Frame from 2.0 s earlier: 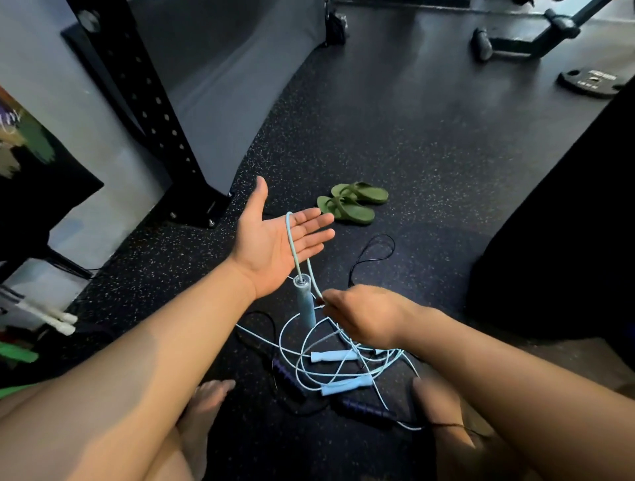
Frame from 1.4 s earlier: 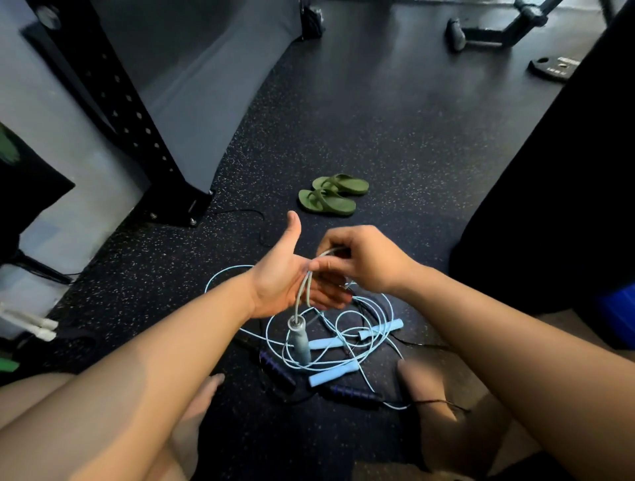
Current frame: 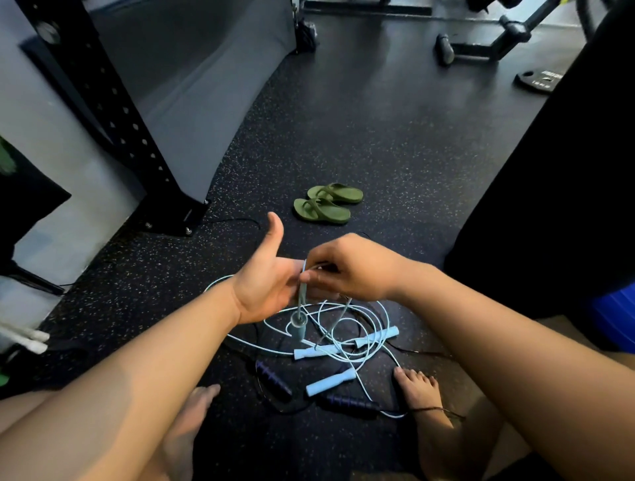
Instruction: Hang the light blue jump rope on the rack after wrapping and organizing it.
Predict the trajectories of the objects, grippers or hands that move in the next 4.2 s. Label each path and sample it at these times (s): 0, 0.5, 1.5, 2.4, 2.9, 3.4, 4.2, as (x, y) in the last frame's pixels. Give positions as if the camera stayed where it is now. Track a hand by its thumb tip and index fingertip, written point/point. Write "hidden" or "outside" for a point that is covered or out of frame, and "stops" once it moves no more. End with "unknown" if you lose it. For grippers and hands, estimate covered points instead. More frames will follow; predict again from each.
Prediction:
light blue jump rope: (302, 291) (295, 267) (298, 279) (276, 233) (285, 259) (298, 263) (244, 222)
left hand: (277, 215)/(343, 285) (242, 190)/(321, 259) (276, 209)/(339, 288) (198, 179)/(292, 202) (257, 192)/(313, 248) (256, 188)/(310, 266) (173, 173)/(250, 191)
right hand: (303, 274)/(310, 275) (326, 242)/(337, 269) (306, 265)/(316, 266) (309, 285)/(313, 294) (307, 255)/(307, 256) (318, 246)/(331, 263) (304, 298)/(310, 310)

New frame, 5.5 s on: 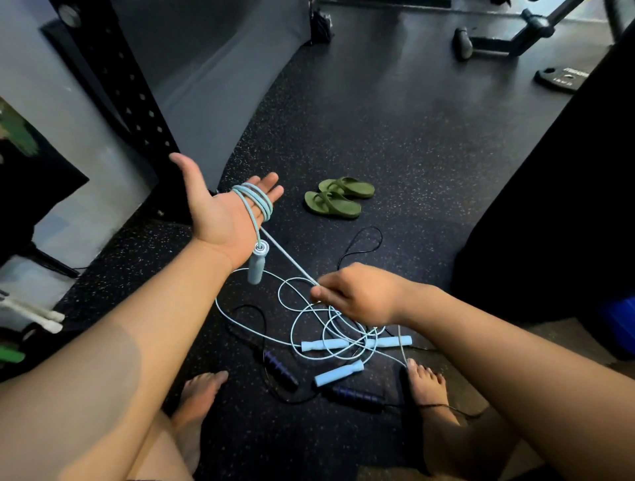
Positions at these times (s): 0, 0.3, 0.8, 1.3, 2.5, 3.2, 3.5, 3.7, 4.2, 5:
light blue jump rope: (258, 208) (284, 238) (315, 260) (272, 207) (320, 243) (240, 203) (277, 239) (302, 269) (308, 221) (279, 242)
left hand: (178, 156)/(266, 177) (269, 183)/(306, 240) (288, 178)/(322, 269) (186, 153)/(268, 175) (249, 165)/(315, 231) (171, 145)/(239, 162) (264, 178)/(299, 241) (294, 190)/(317, 272) (210, 151)/(296, 205) (261, 176)/(300, 241)
right hand: (312, 288)/(329, 299) (323, 247)/(335, 260) (349, 228)/(358, 251) (342, 264)/(348, 285) (343, 230)/(346, 253) (317, 282)/(336, 296) (318, 258)/(319, 278) (343, 226)/(343, 242) (330, 243)/(344, 280) (320, 255)/(317, 272)

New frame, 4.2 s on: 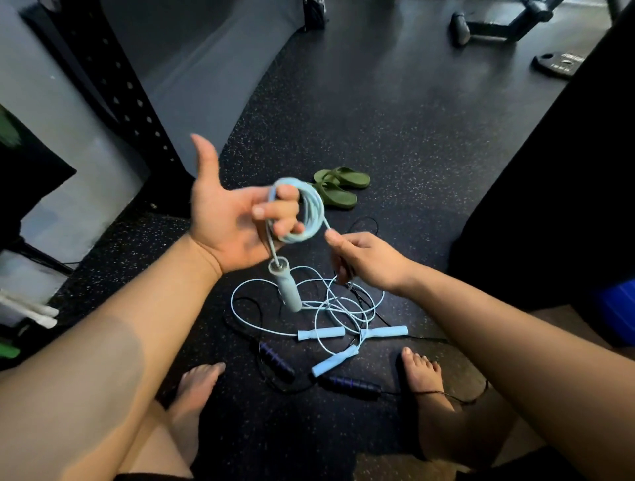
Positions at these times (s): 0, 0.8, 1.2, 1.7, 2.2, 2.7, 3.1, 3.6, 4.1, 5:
light blue jump rope: (300, 210) (271, 232) (304, 252) (284, 206) (280, 224) (307, 251) (310, 239) (240, 181) (282, 236) (279, 210)
left hand: (196, 139)/(286, 194) (251, 164)/(293, 231) (276, 166)/(311, 261) (187, 136)/(286, 181) (249, 166)/(301, 219) (277, 170)/(327, 253) (236, 156)/(315, 233) (128, 131)/(230, 134) (260, 174)/(308, 246) (191, 149)/(290, 182)
right hand: (322, 232)/(338, 270) (312, 244)/(310, 262) (335, 224)/(337, 232) (326, 265)/(326, 280) (300, 274)/(322, 281) (328, 223)/(343, 231) (331, 215)/(339, 250) (320, 282)/(319, 295) (317, 237)/(315, 261) (322, 274)/(335, 280)

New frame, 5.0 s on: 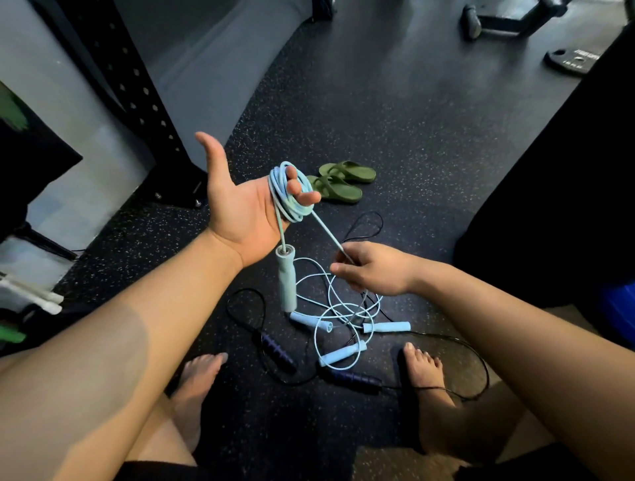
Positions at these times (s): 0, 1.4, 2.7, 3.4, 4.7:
light blue jump rope: (288, 200) (324, 255) (305, 258) (318, 237) (308, 222)
left hand: (202, 135)/(300, 172) (282, 162)/(325, 255) (313, 182)/(321, 269) (263, 146)/(316, 231) (259, 141)/(311, 216)
right hand: (329, 266)/(341, 273) (338, 217)/(346, 258) (322, 246)/(330, 266) (342, 216)/(348, 258) (331, 263)/(321, 261)

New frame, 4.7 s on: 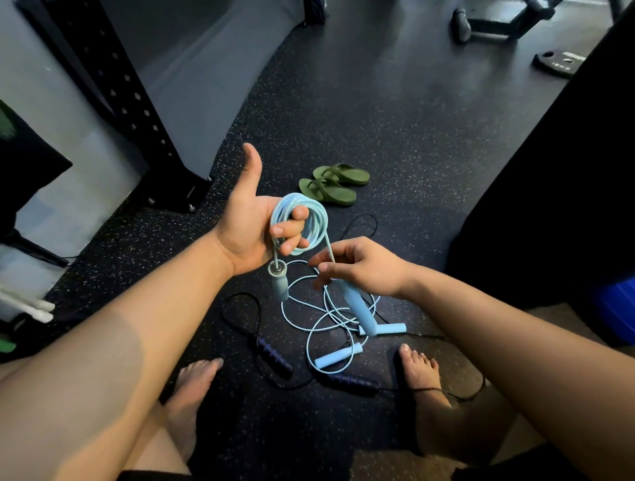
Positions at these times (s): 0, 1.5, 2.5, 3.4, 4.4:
light blue jump rope: (300, 226) (203, 237) (64, 340) (43, 339) (22, 343)
left hand: (248, 145)/(301, 220) (74, 214)/(144, 251) outside outside outside
right hand: (323, 267)/(314, 265) (138, 240)/(124, 232) outside outside outside

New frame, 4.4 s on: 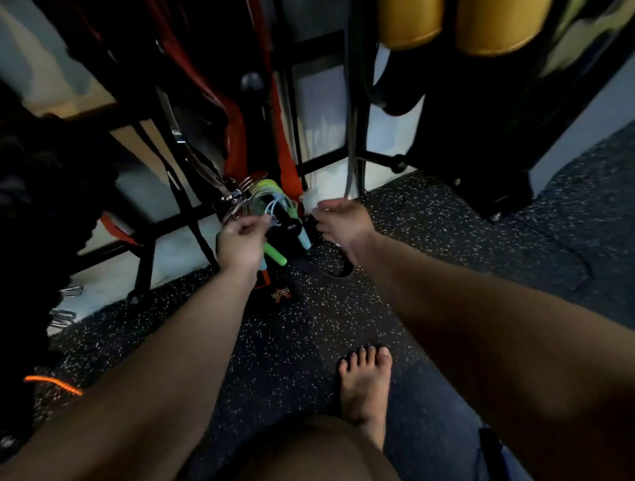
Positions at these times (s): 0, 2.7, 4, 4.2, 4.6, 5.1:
left hand: (274, 223)/(269, 228) outside unknown
right hand: (316, 217)/(320, 211) outside outside outside outside unknown

